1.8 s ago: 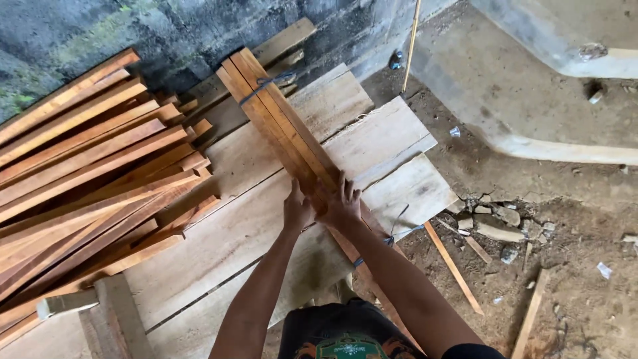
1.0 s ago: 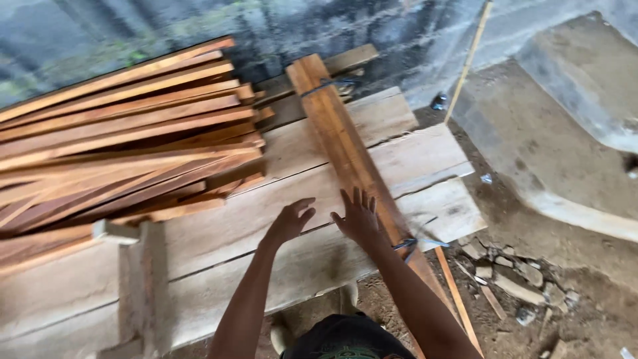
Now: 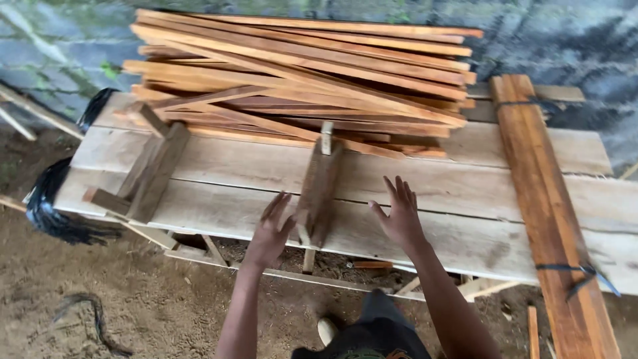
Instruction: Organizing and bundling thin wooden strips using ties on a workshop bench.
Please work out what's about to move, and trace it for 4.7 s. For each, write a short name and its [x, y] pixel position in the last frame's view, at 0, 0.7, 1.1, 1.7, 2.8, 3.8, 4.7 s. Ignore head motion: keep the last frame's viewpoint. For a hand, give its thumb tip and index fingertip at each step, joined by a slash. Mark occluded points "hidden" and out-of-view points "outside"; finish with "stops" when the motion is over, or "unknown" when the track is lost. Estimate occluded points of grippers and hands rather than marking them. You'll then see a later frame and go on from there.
thin reddish wooden strip: [304, 80] [304, 80] [304, 80] [304, 80] [304, 80] [260, 86] [262, 157]
left hand: [297, 215]/[293, 193] [244, 195]/[235, 176] [213, 162]/[208, 147] [189, 130]/[193, 118] [239, 72]/[242, 58] [215, 85]/[211, 73] [218, 157]/[210, 149]
right hand: [370, 201]/[383, 175] [317, 164]/[324, 135] [297, 147]/[306, 124] [283, 132]/[297, 111] [303, 85]/[312, 68] [292, 89]/[309, 81] [276, 158]/[295, 154]

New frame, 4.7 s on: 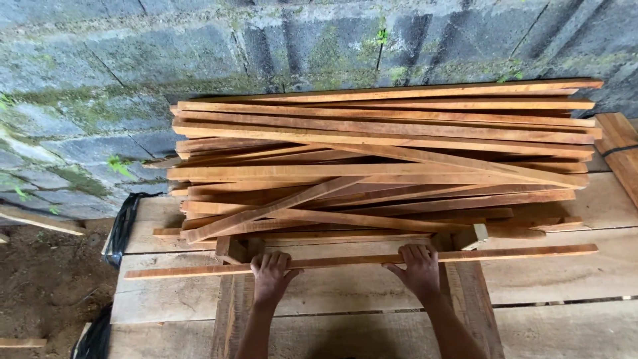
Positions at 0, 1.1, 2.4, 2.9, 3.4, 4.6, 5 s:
thin reddish wooden strip: [359, 261] [360, 256] [358, 252] [354, 253] [356, 247] [359, 265] [363, 272]
left hand: [303, 271]/[288, 260] [300, 252]/[291, 252] [297, 252]/[292, 244] [294, 260]/[292, 245] [296, 256]/[293, 248] [301, 268]/[297, 265] [306, 279]/[304, 272]
right hand: [383, 265]/[402, 254] [386, 255]/[395, 249] [386, 255]/[398, 251] [392, 254]/[396, 241] [395, 251]/[398, 238] [404, 271]/[407, 264] [406, 274]/[407, 265]

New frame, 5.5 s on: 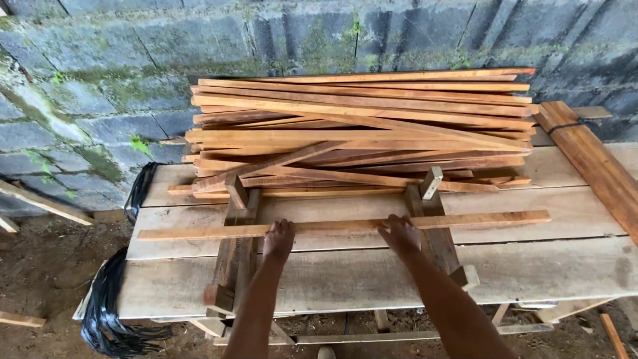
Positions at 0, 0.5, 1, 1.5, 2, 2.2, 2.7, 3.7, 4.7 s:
thin reddish wooden strip: [344, 225] [337, 227] [333, 225] [333, 233] [333, 238] [332, 240] [329, 240] [330, 252] [329, 266]
left hand: [289, 229]/[288, 231] [286, 232]/[282, 224] [287, 237]/[284, 229] [283, 238]/[284, 232] [279, 245]/[284, 238] [284, 247]/[285, 232] [279, 249]/[279, 242] [269, 258]/[270, 251] [268, 263]/[259, 254]
right hand: [379, 230]/[383, 228] [376, 230]/[378, 219] [378, 222]/[381, 222] [381, 232]/[381, 227] [386, 241]/[388, 230] [381, 240]/[391, 227] [386, 246]/[388, 237] [389, 255]/[390, 245] [393, 249]/[402, 249]

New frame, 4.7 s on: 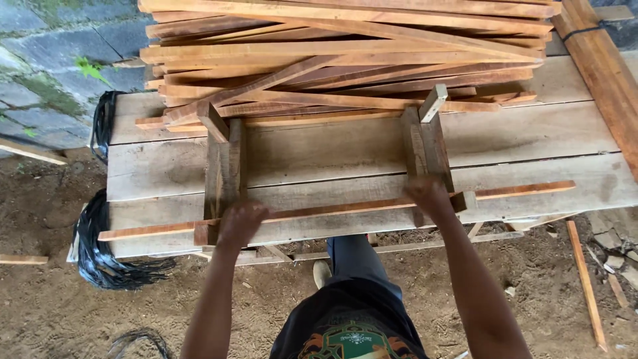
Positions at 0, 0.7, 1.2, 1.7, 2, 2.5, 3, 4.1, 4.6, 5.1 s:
thin orange wooden strip: [344, 14] [344, 14] [344, 14] [344, 14] [344, 14] [344, 14] [344, 14] [354, 60] [338, 114] [332, 137]
left hand: [272, 210]/[261, 201] [247, 192]/[220, 171] [248, 194]/[220, 173] [251, 204]/[226, 176] [253, 209]/[238, 176] [255, 166]/[249, 164] [258, 55]/[256, 37] [283, 88]/[270, 72] [270, 138]/[260, 130] [276, 157]/[268, 147]
right hand: [402, 189]/[411, 188] [413, 176]/[441, 150] [414, 176]/[444, 151] [417, 186]/[445, 153] [412, 180]/[433, 157] [394, 128]/[401, 123] [381, 40]/[382, 22] [366, 65]/[373, 53] [370, 118]/[393, 106] [356, 143]/[372, 132]

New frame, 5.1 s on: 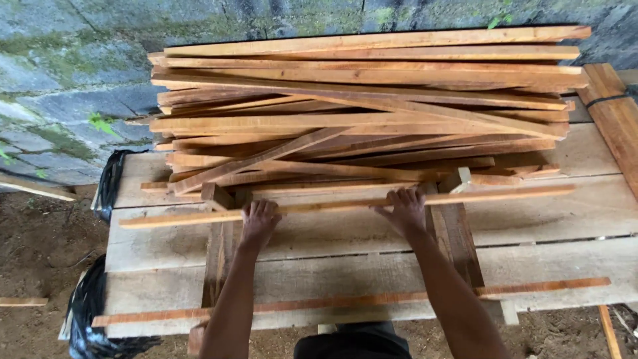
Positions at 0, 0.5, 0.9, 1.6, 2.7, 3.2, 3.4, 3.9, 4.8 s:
thin orange wooden strip: [347, 204] [345, 203] [344, 204] [345, 205] [351, 220] [347, 218] [347, 220] [346, 226] [339, 236]
left hand: [285, 217]/[277, 205] [285, 204]/[283, 196] [289, 203]/[283, 195] [285, 209]/[283, 201] [283, 230]/[282, 228] [282, 224]/[279, 215] [282, 224]/[281, 220] [281, 230]/[279, 227] [280, 240]/[276, 229]
right hand: [373, 209]/[392, 198] [383, 197]/[386, 195] [384, 200]/[386, 195] [388, 204]/[387, 192] [388, 220]/[394, 217] [390, 217]/[394, 209] [393, 220]/[395, 215] [391, 219]/[393, 209] [388, 233]/[395, 222]

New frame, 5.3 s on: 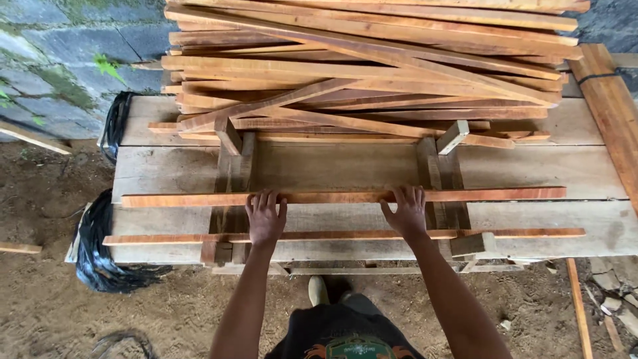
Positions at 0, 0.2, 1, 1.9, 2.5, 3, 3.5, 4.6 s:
thin orange wooden strip: [343, 197] [344, 201] [344, 210] [349, 221] [348, 232] stops
thin tan wooden strip: [344, 123] [344, 123] [344, 123] [344, 123] [344, 123] [344, 123] [349, 119] [417, 102]
left hand: [285, 200]/[279, 193] [285, 200]/[280, 194] [283, 199]/[277, 205] [281, 203]/[277, 219] [287, 217]/[281, 222] [283, 162]/[281, 162] [292, 137]/[293, 114] [294, 136]/[288, 116]
right hand: [382, 204]/[392, 191] [380, 207]/[391, 195] [381, 205]/[391, 206] [382, 203]/[392, 214] [386, 205]/[391, 212] [398, 158]/[399, 154] [390, 140]/[392, 126] [412, 127]/[423, 114]

